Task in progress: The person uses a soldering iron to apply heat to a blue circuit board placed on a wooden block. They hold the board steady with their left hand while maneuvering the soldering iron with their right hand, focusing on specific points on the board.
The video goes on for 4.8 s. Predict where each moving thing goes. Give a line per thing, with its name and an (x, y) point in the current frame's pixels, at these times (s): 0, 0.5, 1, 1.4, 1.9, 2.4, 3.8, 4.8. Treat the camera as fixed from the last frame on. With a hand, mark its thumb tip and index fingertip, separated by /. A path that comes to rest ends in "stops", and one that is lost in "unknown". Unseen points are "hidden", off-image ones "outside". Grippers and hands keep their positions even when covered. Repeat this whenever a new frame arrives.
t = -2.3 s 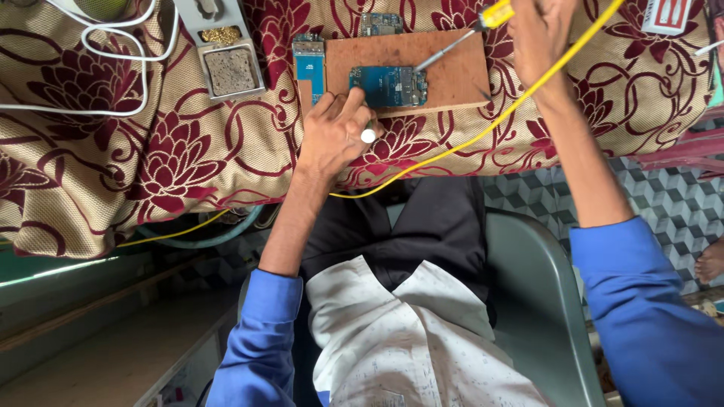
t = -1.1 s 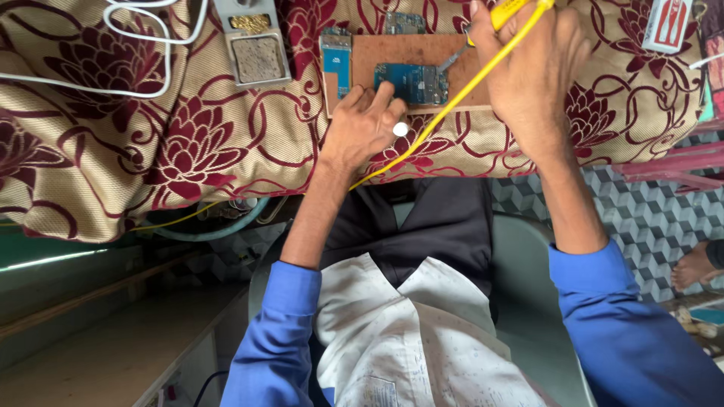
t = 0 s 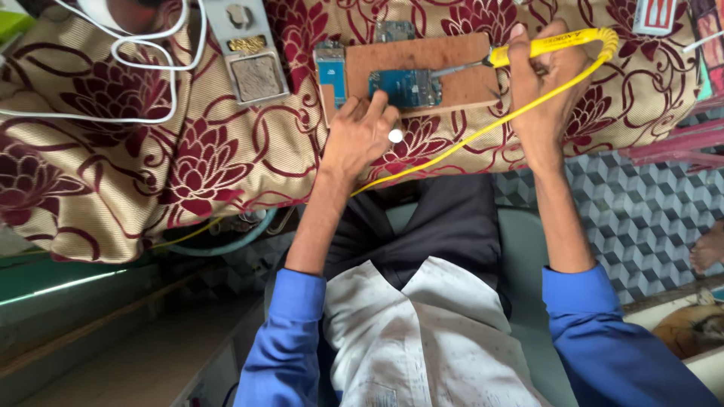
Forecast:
yellow soldering iron: (507, 55) (519, 64) (517, 55) (518, 62) (537, 73) (459, 107) (462, 101) (513, 96)
green screwdriver with white cap: (396, 131) (392, 132) (391, 134) (386, 132) (382, 139) (384, 138) stops
left hand: (382, 124)/(382, 121) (384, 123)/(383, 121) (382, 124)/(380, 123) (394, 125)/(380, 124) (392, 128)/(377, 130) (389, 137)/(379, 134) (393, 141)/(381, 138) (394, 142)/(381, 139)
right hand: (518, 34)/(530, 65) (540, 44)/(553, 55) (536, 30)/(548, 41) (535, 38)/(541, 64) (563, 77)/(547, 67) (467, 111)/(465, 98) (476, 100)/(467, 94) (542, 84)/(527, 90)

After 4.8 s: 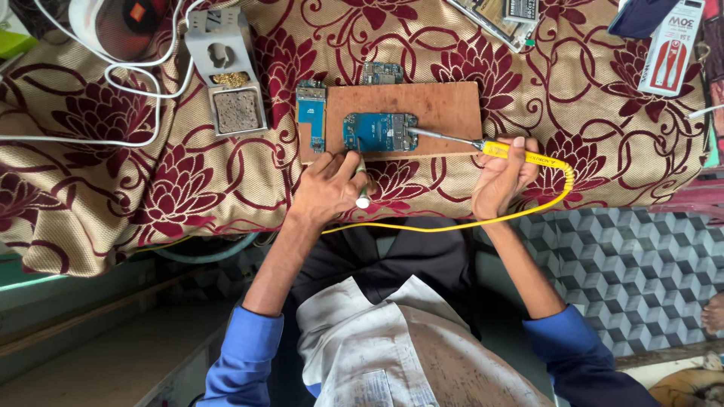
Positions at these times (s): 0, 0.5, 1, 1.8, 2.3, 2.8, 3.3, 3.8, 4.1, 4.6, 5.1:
green screwdriver with white cap: (362, 183) (361, 182) (360, 182) (361, 180) (364, 180) (350, 175) (351, 176) (354, 181) (361, 169) (334, 169) (322, 156)
left hand: (369, 183)/(354, 181) (369, 178)/(353, 181) (368, 177)/(354, 178) (366, 178)/(354, 182) (377, 181)/(363, 181) (358, 172)/(345, 180) (361, 169)/(345, 172) (360, 172)/(348, 174) (367, 172)/(364, 177) (343, 161)/(343, 161) (328, 152)/(331, 149)
right hand: (523, 141)/(510, 144) (528, 139)/(508, 147) (525, 136)/(505, 146) (519, 131)/(506, 139) (519, 138)/(508, 139) (520, 132)/(509, 140) (515, 129)/(506, 142) (513, 132)/(505, 143) (510, 131)/(500, 140) (507, 139)/(499, 145) (506, 143)/(496, 145)

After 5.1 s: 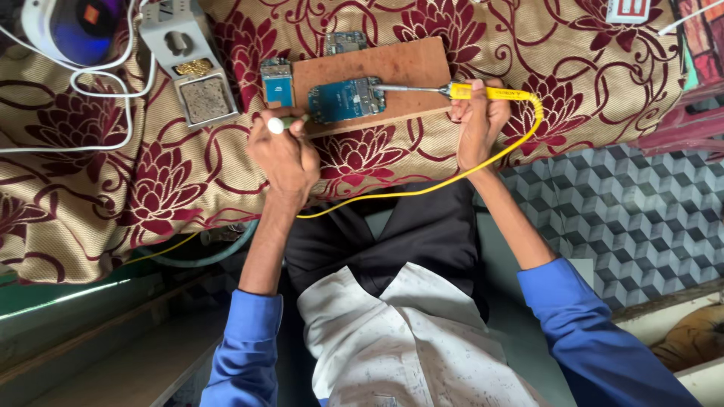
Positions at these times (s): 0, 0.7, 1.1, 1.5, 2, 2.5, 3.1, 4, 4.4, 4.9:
green screwdriver with white cap: (287, 121) (291, 124) (287, 123) (295, 131) (314, 139) (290, 133) (288, 131) (291, 143) stops
left hand: (292, 116)/(296, 114) (298, 119)/(300, 120) (296, 118)/(300, 120) (303, 122)/(301, 124) (312, 138)/(312, 129) (296, 126)/(297, 126) (294, 123)/(295, 123) (300, 134)/(299, 132) stops
right hand: (477, 86)/(468, 91) (480, 81)/(469, 88) (481, 82)/(469, 90) (479, 82)/(468, 93) (484, 81)/(468, 89) (487, 79)/(473, 95) (485, 79)/(472, 94) (484, 90)/(479, 101) stops

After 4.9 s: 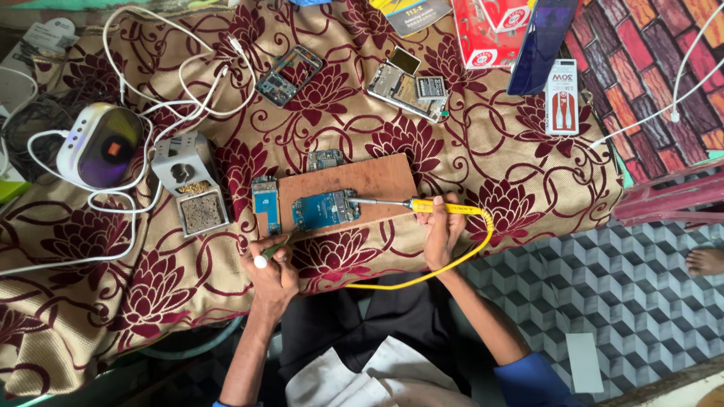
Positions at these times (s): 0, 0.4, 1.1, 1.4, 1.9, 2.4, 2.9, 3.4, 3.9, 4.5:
green screwdriver with white cap: (271, 251) (271, 252) (271, 255) (273, 257) (273, 255) (276, 251) (275, 252) (281, 251) (285, 251) (285, 256)
left hand: (278, 243)/(280, 240) (279, 245)/(280, 240) (277, 244)/(277, 245) (281, 246)/(279, 247) (278, 246)/(279, 248) (282, 245)/(282, 245) (283, 244)/(282, 243) (290, 248)/(284, 245) stops

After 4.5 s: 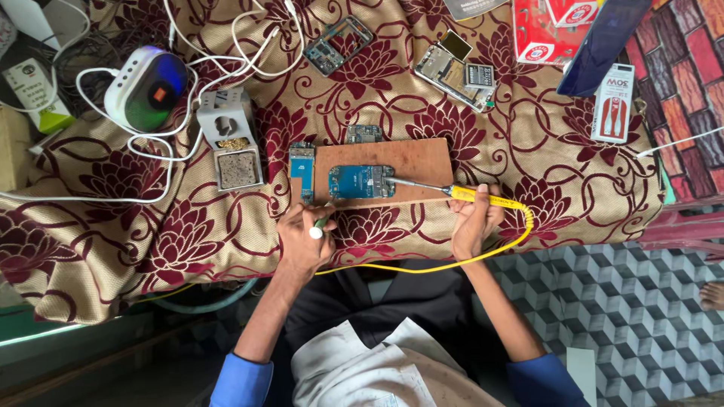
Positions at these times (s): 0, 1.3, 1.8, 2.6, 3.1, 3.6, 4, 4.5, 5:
green screwdriver with white cap: (320, 223) (310, 219) (302, 207) (317, 226) (322, 221) (323, 225) (325, 221) (319, 223) (310, 220)
left hand: (326, 219)/(323, 214) (315, 214)/(316, 209) (307, 208)/(310, 200) (324, 218)/(322, 214) (329, 217)/(327, 211) (331, 216)/(327, 212) (328, 220)/(326, 213) (325, 220)/(324, 215) (315, 214)/(320, 206)

